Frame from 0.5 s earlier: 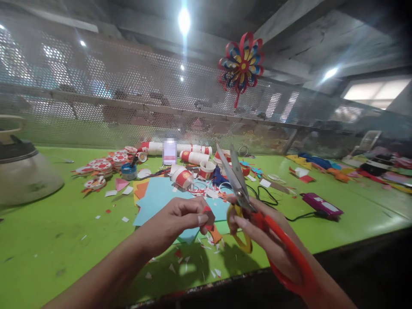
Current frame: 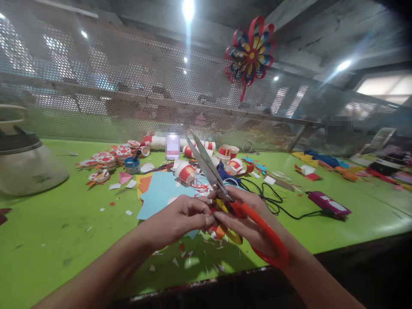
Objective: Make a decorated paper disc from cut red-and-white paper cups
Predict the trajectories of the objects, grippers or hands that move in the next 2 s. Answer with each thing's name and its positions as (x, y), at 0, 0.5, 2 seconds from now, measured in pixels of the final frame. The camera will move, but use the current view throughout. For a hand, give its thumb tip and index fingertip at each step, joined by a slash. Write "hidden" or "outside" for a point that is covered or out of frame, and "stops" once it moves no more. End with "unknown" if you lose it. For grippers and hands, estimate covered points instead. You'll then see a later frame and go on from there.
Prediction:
scissors with red and yellow handles: (224, 194) (235, 193) (237, 196)
small red paper cup piece: (213, 213) (217, 211) (210, 193)
left hand: (219, 219)/(215, 238) (218, 214)/(221, 220) (211, 196)/(211, 203)
right hand: (218, 214)/(207, 201) (222, 207)/(220, 193) (215, 200)/(222, 187)

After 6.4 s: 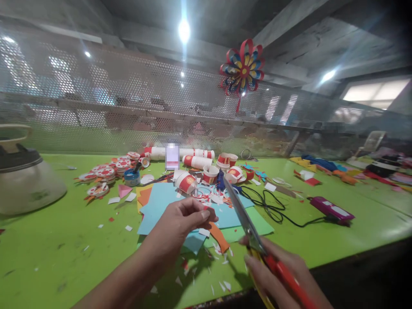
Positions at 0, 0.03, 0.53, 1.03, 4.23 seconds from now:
scissors with red and yellow handles: (254, 239) (254, 236) (229, 209) (243, 205) hidden
small red paper cup piece: (210, 213) (212, 214) (217, 231) (217, 215) (208, 211)
left hand: (213, 212)/(208, 218) (215, 214)/(210, 220) (227, 236)/(220, 240) (219, 217)/(217, 222) (211, 209)/(205, 218)
right hand: (248, 247)/(238, 241) (248, 247)/(238, 241) (221, 229)/(215, 216) (226, 212)/(227, 202) unknown

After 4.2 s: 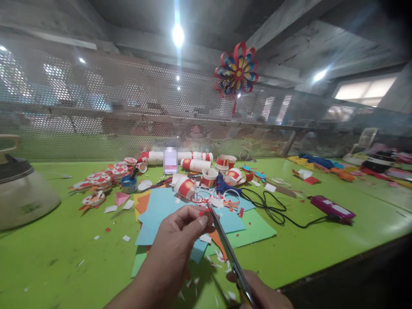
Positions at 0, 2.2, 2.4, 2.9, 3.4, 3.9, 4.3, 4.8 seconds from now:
scissors with red and yellow handles: hidden hidden hidden hidden (285, 295) (282, 291) (282, 289) (280, 273)
small red paper cup piece: (209, 218) (218, 239) stops
left hand: (211, 216)/(206, 225) (225, 245)/(220, 251) (225, 246)/(219, 250) (226, 248)/(222, 253) (226, 248)/(220, 251) (222, 246)/(220, 249) stops

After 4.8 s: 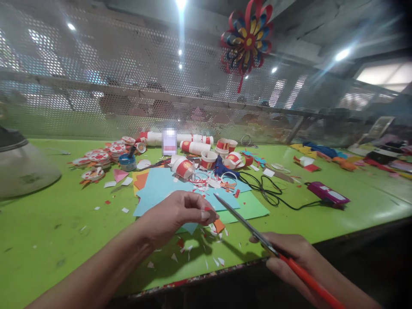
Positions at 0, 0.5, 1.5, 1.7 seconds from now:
scissors with red and yellow handles: (268, 245) (230, 199) (231, 178) (232, 175)
small red paper cup piece: (210, 213) (216, 217) (209, 193) (207, 191)
left hand: (214, 217)/(209, 221) (222, 222)/(213, 226) (214, 197)/(212, 199) (211, 192)/(208, 197)
right hand: (262, 260)/(250, 249) (226, 217)/(217, 208) (216, 191)/(216, 178) (213, 189)/(216, 176)

